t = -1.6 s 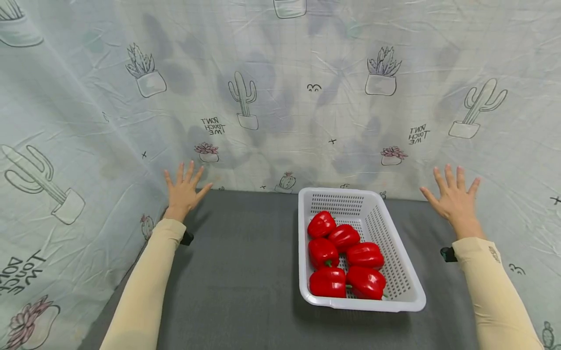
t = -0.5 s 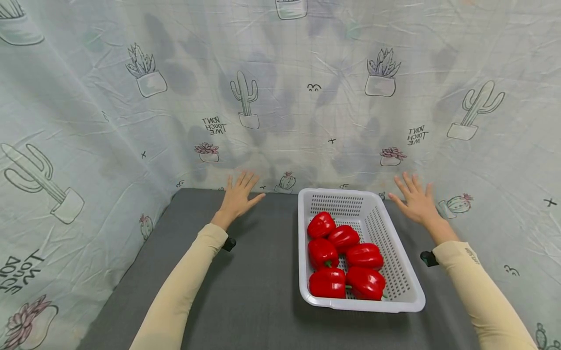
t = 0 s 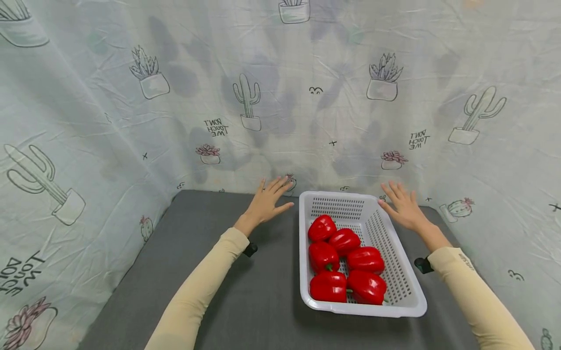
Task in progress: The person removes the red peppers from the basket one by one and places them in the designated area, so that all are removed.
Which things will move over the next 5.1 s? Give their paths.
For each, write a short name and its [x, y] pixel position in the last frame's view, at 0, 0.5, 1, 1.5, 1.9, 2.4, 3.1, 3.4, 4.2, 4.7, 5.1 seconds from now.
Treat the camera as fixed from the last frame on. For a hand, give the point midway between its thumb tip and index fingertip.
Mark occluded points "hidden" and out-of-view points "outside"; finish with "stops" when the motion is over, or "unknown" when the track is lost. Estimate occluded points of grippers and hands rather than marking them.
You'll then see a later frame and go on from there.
red bell pepper: [322, 228] [322, 228] [322, 228] [322, 228] [322, 228] [323, 227] [324, 225] [324, 224] [328, 215] [331, 205] [327, 201]
left hand: [289, 195] [310, 202] [325, 212] [330, 216] [330, 220] [328, 223] [327, 224] [327, 225] [329, 216] [331, 204] [327, 199]

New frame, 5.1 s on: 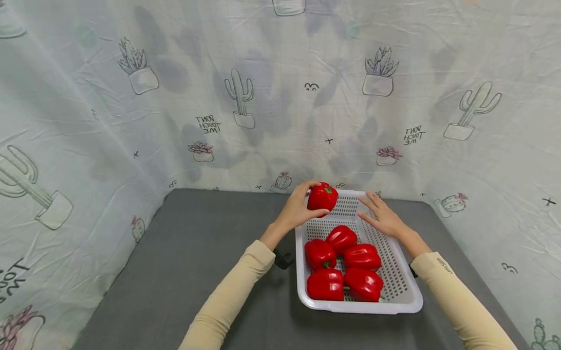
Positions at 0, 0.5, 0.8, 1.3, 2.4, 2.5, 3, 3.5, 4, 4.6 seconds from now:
red bell pepper: [323, 199] [308, 199] [299, 200] [279, 203] [246, 216] [242, 218] [233, 222] stops
left hand: [323, 198] [307, 197] [297, 198] [276, 200] [242, 211] [238, 212] [227, 214] stops

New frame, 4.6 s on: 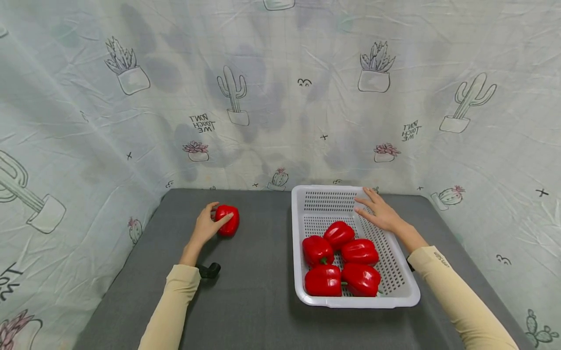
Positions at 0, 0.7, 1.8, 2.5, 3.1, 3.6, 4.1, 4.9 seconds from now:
left hand: [220, 210] [222, 209] [236, 198] [267, 195] [296, 202] [315, 210] [326, 208] [344, 220]

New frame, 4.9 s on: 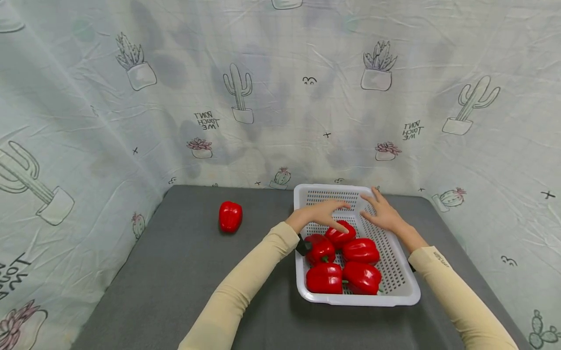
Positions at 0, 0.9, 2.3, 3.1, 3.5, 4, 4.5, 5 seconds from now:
red bell pepper: [341, 233] [344, 234] [341, 219] [327, 213] [315, 210] [303, 206] [285, 208] [271, 215]
left hand: [347, 221] [346, 236] [342, 219] [327, 213] [314, 208] [299, 204] [281, 206] [269, 213]

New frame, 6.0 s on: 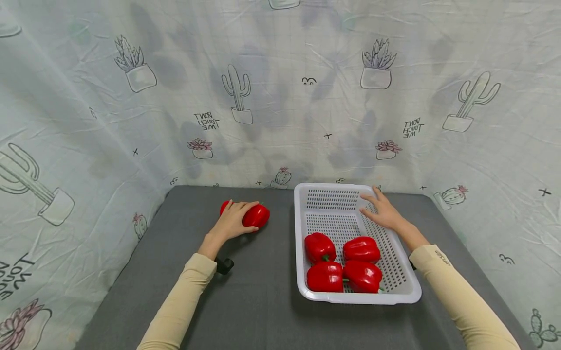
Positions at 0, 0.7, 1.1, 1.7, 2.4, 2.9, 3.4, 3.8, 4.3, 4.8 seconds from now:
left hand: [254, 216] [251, 216] [251, 216] [254, 213] [273, 208] [296, 207] [316, 218] [327, 227] [331, 237] [328, 246]

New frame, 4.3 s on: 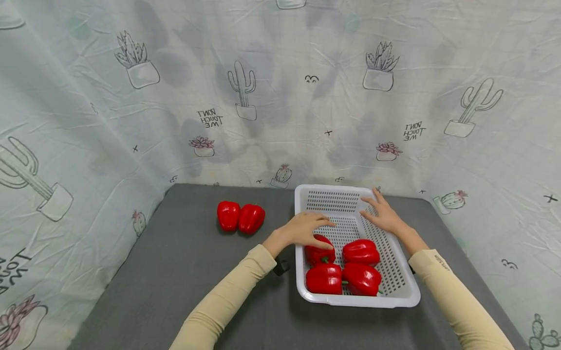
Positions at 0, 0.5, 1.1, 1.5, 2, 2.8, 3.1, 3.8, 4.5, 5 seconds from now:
red bell pepper: [320, 250] [320, 250] [323, 248] [326, 244] [323, 227] [305, 217] [297, 214] [280, 212] [272, 218] [272, 220]
left hand: [331, 239] [328, 247] [326, 246] [328, 242] [323, 227] [303, 218] [292, 215] [274, 214] [270, 220] [270, 223]

